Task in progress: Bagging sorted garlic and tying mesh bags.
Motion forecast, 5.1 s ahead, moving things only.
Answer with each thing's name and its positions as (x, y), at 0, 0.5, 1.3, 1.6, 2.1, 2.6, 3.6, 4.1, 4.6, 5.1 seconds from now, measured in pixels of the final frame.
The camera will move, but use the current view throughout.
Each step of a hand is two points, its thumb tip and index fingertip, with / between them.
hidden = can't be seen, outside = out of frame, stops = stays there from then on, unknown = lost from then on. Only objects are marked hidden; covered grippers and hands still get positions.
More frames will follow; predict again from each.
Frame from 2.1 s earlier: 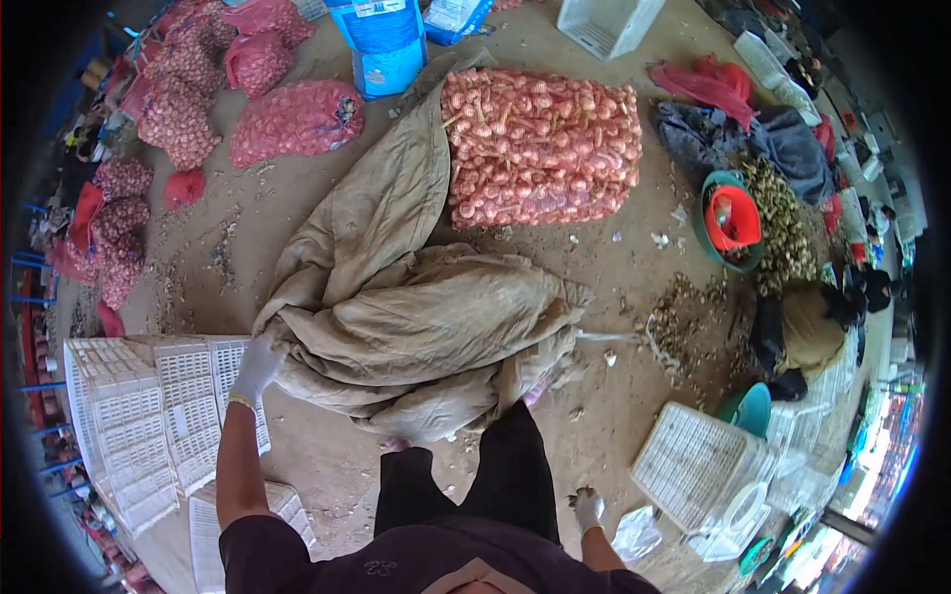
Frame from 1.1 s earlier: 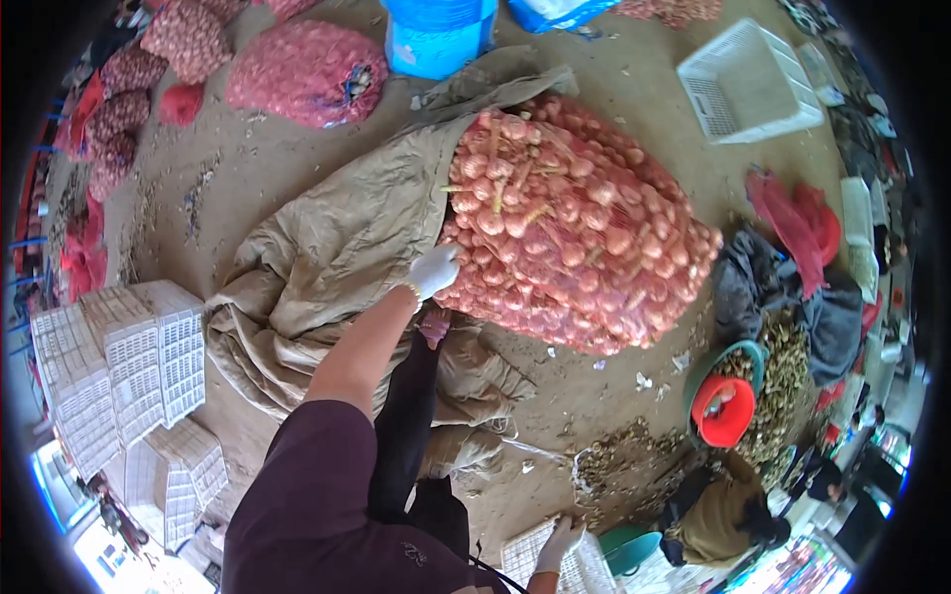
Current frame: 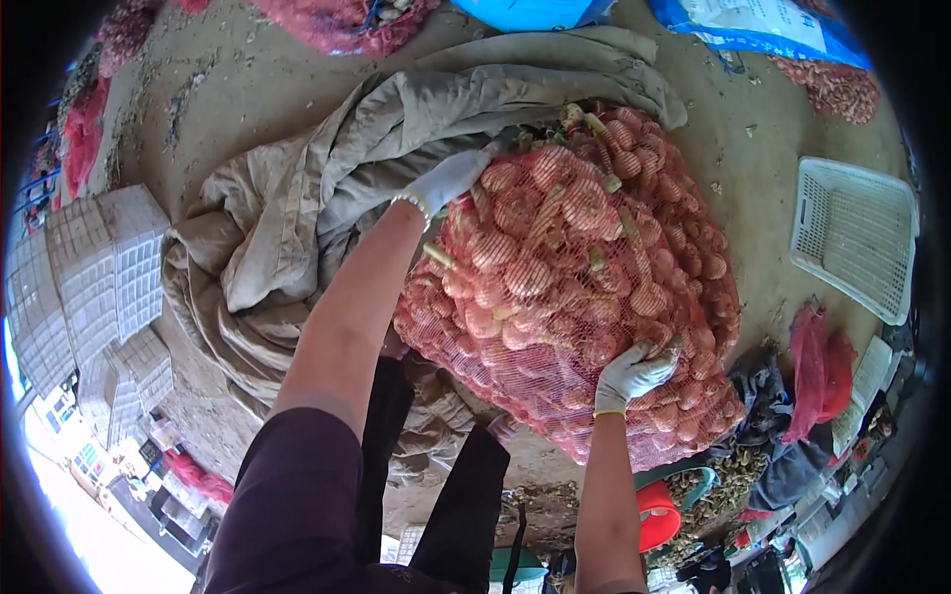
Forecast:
red mesh bag of garlic: (562, 304) (584, 351) (557, 328) (556, 305) (563, 306) (549, 394) (562, 457) (527, 490) (496, 432) (494, 440)
left hand: (501, 147)/(498, 155) (491, 301)/(480, 292) (412, 276)/(421, 262) (389, 204)/(398, 187) (383, 387)/(382, 354) (450, 499)/(453, 503) (469, 511)/(455, 519) (455, 535)/(445, 538) (422, 507)/(415, 507) (412, 509)/(405, 508)
right hand: (656, 341)/(680, 344) (688, 366)/(711, 362) (644, 346)/(660, 352) (638, 312)/(657, 321) (477, 534)/(476, 528) (406, 567)/(398, 565) (285, 544)/(279, 540) (263, 539)/(257, 537) (249, 543)/(254, 543) (315, 578)/(310, 576)

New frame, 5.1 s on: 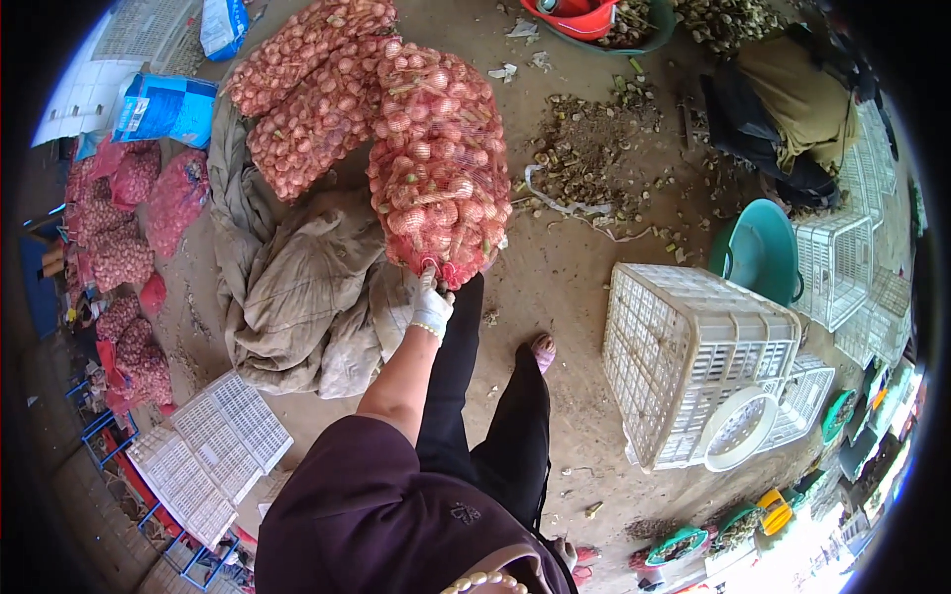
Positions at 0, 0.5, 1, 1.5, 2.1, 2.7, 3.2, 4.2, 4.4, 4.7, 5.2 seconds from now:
red mesh bag of garlic: (438, 166) (484, 237) (496, 346) (521, 404) (552, 469) (618, 499) (658, 489) (752, 476) (755, 475) (746, 467) (751, 465)
left hand: (427, 265)/(427, 275) (446, 305)/(452, 318) (444, 403)/(449, 411) (490, 441)/(492, 444) (513, 510)/(517, 511) (612, 514)/(614, 515) (652, 502)/(655, 502) (752, 489)/(745, 486) (763, 470)/(764, 462) (758, 461)/(760, 453) (758, 462)/(760, 454)
right hand: (563, 537)/(555, 541) (591, 541)/(584, 543) (544, 574)/(537, 574) (580, 570)/(574, 569) (613, 577)/(610, 575) (703, 555)/(701, 554) (728, 550)/(725, 550) (776, 481)/(772, 482) (767, 475)/(763, 476) (752, 460)/(748, 461) (752, 464)/(753, 463)

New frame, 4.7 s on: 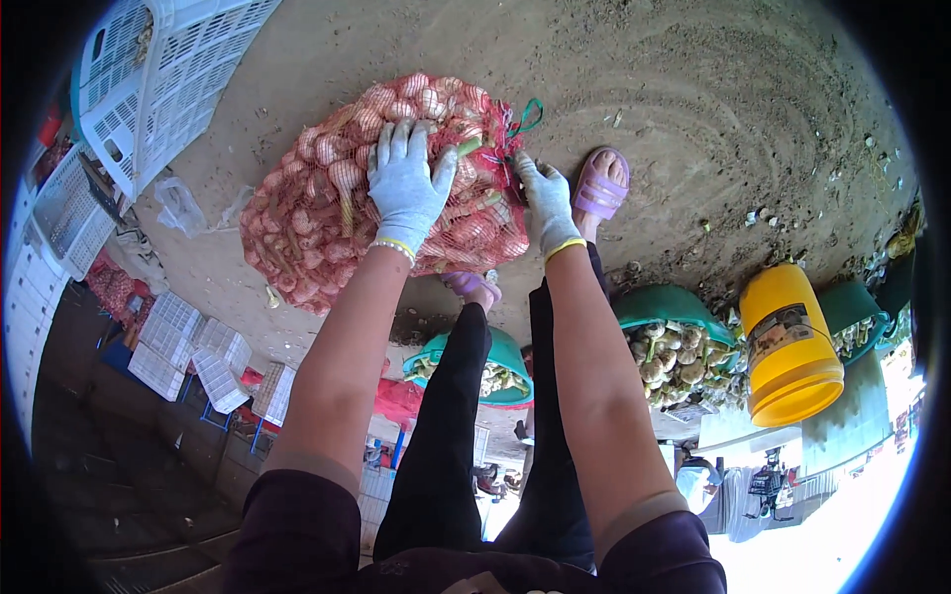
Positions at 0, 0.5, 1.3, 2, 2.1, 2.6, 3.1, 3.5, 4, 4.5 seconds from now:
red mesh bag of garlic: (383, 193) (384, 182) (391, 178) (384, 179) (381, 181) (371, 185) (371, 192) (366, 196) (360, 204) (309, 259)
left hand: (438, 155)/(413, 127) (421, 162)/(407, 131) (412, 155)/(400, 131) (396, 140)/(391, 128) (400, 140)/(395, 128) (404, 138)/(398, 124) (399, 137)/(396, 125) (403, 135)/(400, 124) (416, 114)/(407, 106) (392, 299)/(373, 274)
right hand: (509, 160)/(508, 166) (521, 174)/(530, 171) (511, 157)/(511, 155) (538, 147)/(546, 136) (502, 161)/(512, 148) (558, 187)/(571, 188) (513, 155)/(527, 136) (615, 50)/(630, 48) (538, 171)/(546, 164) (513, 336)/(527, 336)

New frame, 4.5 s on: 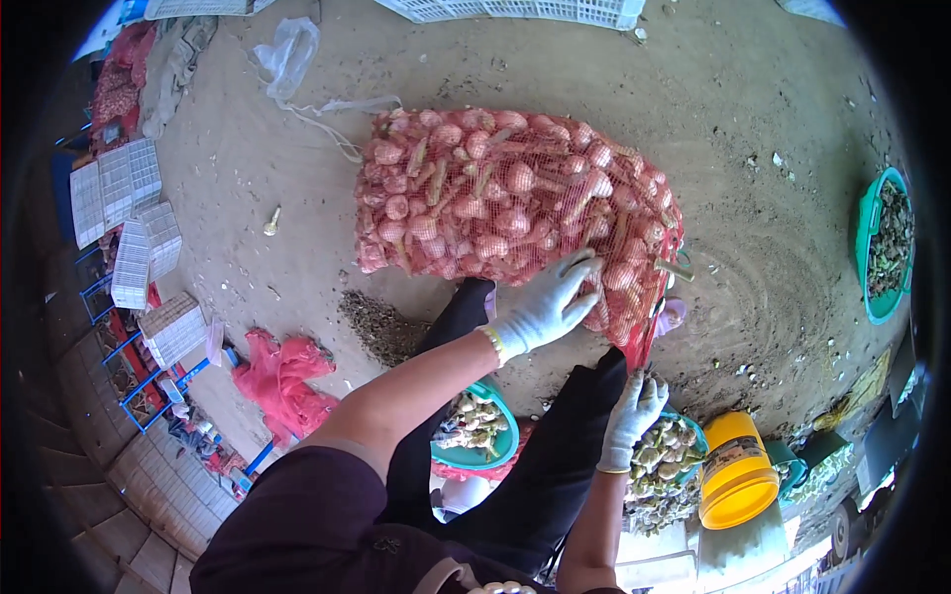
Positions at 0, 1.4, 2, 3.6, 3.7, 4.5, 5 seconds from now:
red mesh bag of garlic: (517, 205) (467, 199) (492, 227) (731, 346) (730, 345) (739, 328) (747, 326)
left hand: (591, 291)/(592, 260) (402, 104)/(411, 107) (353, 140)/(349, 147) (824, 182)/(783, 157) (827, 183)/(786, 158) (842, 284)/(859, 256) (849, 284)/(859, 274)
right hand: (642, 372)/(637, 379) (362, 273)/(389, 269) (379, 354)/(397, 347) (721, 416)/(735, 415) (722, 415)/(734, 413) (734, 417)/(733, 411) (732, 419)/(736, 414)

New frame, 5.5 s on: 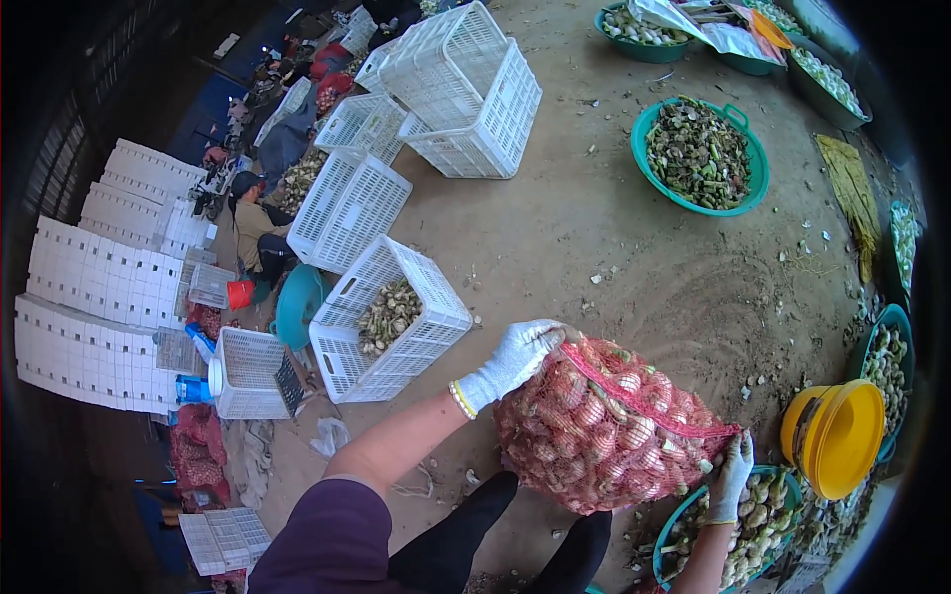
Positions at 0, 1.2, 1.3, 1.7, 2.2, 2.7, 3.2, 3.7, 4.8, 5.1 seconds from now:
red mesh bag of garlic: (606, 423) (602, 420) (601, 420) (601, 425) (598, 430) (605, 419) (597, 426) (597, 437) (531, 470) (529, 468)
left hand: (567, 335)/(576, 337) (564, 361)/(565, 309) (572, 360)/(573, 306) (573, 359)/(584, 339) (564, 362)/(570, 348) (576, 343)/(581, 324) (548, 359)/(548, 351) (517, 395)/(522, 405) (397, 520)/(402, 515) (383, 513)/(388, 511)
right hand: (735, 433)/(730, 433) (723, 427)/(734, 416) (725, 428)/(734, 416) (724, 433)/(729, 423) (717, 434)/(717, 424) (727, 422)/(727, 413) (713, 433)/(713, 416) (697, 467)/(692, 450) outside/(548, 592) (545, 590)/(551, 585)

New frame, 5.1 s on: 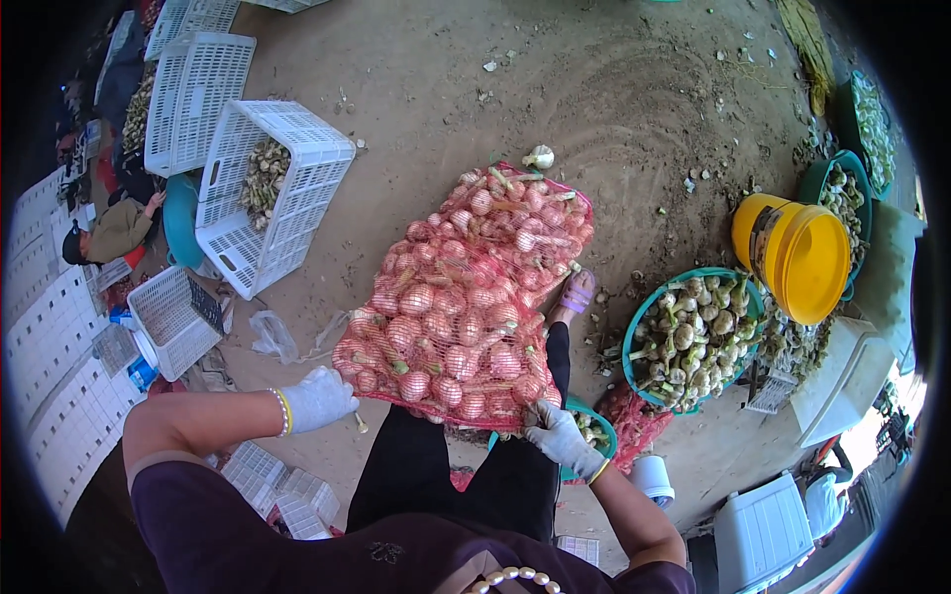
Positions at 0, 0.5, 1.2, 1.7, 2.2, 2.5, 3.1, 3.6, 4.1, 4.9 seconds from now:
red mesh bag of garlic: (465, 297) (470, 297) (490, 378) (580, 423) (544, 267) (583, 285) (646, 318) (394, 210) (368, 168) (816, 210)
left hand: (335, 407)/(339, 402) (358, 421)/(361, 416) (332, 409)/(338, 418) (329, 468)/(333, 472) (425, 367)/(411, 386) (462, 335)/(438, 361) (478, 414)/(442, 432) (306, 324)/(303, 346) (276, 276)/(276, 303) (654, 423)/(576, 454)
right hand: (528, 432)/(532, 425) (527, 429)/(535, 422) (630, 474)/(655, 477) (635, 566)/(655, 577) (533, 429)/(533, 415) (560, 432)/(568, 426) (632, 464)/(647, 462) (454, 411)/(470, 385) (423, 375)/(446, 375) (831, 390)/(840, 359)

